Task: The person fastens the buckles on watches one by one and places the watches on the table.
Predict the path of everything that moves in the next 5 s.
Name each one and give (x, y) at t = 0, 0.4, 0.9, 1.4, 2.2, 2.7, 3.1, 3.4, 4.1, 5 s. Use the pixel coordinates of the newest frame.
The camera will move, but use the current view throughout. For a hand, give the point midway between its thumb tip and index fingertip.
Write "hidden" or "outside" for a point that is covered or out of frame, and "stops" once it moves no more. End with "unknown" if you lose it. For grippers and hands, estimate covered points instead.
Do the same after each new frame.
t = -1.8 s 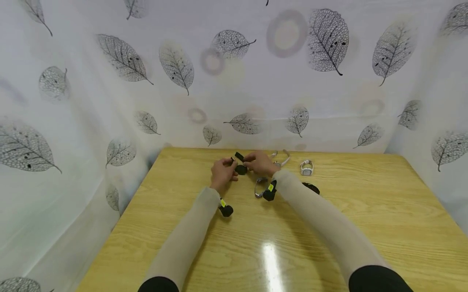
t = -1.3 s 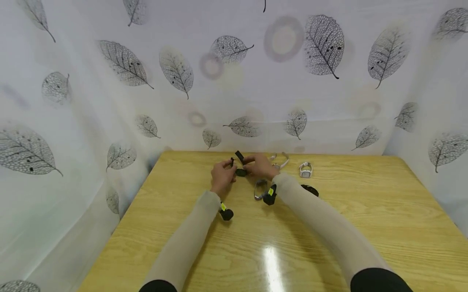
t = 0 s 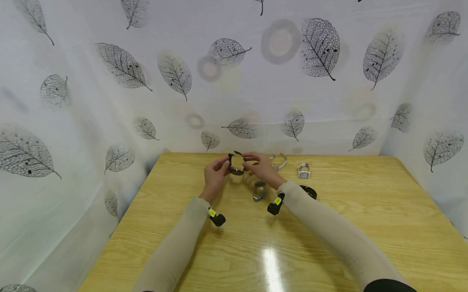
black strap watch with round face: (237, 170) (240, 171) (241, 176) (241, 179) (244, 183) (245, 183) (246, 182) stops
left hand: (229, 160) (232, 163) (233, 167) (233, 167) (233, 168) (235, 163) (237, 164) stops
right hand: (242, 159) (247, 155) (248, 155) (247, 161) (250, 166) (249, 169) (247, 167) (250, 166) (248, 168) (247, 170)

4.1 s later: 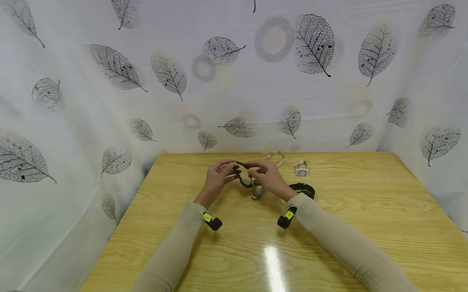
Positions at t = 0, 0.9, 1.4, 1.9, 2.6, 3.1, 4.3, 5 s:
left hand: (234, 163) (236, 164) (237, 165) (239, 167) (239, 170) (238, 167) (242, 172) (245, 170)

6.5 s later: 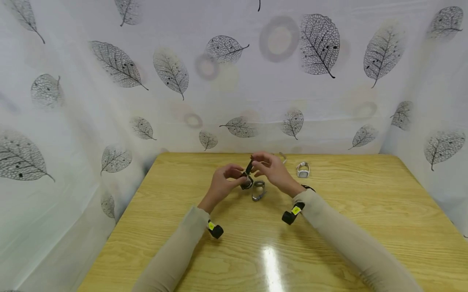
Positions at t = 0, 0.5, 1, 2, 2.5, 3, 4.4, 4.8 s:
right hand: (252, 160) (255, 161) (254, 162) (253, 163) (252, 160) (254, 158) (249, 176) (249, 178)

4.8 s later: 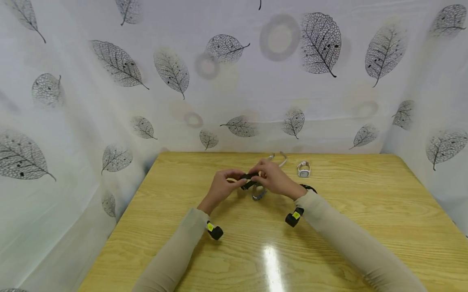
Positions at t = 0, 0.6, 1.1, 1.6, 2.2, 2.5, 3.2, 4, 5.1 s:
black strap watch with round face: (249, 182) (248, 183) (249, 185) (247, 186) (246, 185) (247, 183) (246, 182) (247, 181) (241, 174)
left hand: (246, 177) (245, 176) (245, 177) (243, 177) (243, 175) (243, 174) (241, 173) (242, 174) (235, 170)

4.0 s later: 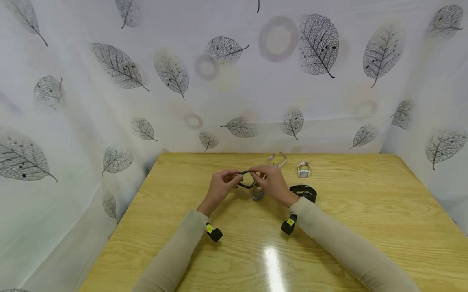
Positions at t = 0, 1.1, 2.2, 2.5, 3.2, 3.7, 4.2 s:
black strap watch with round face: (247, 182) (241, 175) (239, 168) (237, 168) stops
left hand: (242, 174) (235, 171) (233, 163) (232, 164) stops
right hand: (249, 172) (246, 173) (242, 163) (241, 163) (238, 165) stops

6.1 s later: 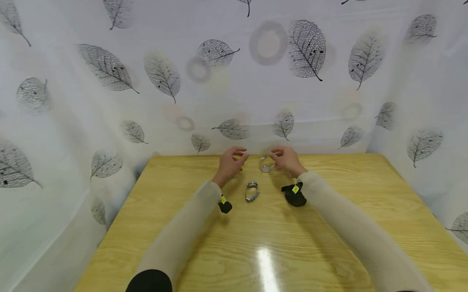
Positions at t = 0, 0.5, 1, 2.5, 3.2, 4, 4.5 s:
left hand: (248, 153) (258, 157) (260, 161) (263, 165) (258, 164) (257, 157) (258, 158)
right hand: (270, 153) (272, 157) (271, 160) (270, 168) (269, 159) (267, 150) (271, 150)

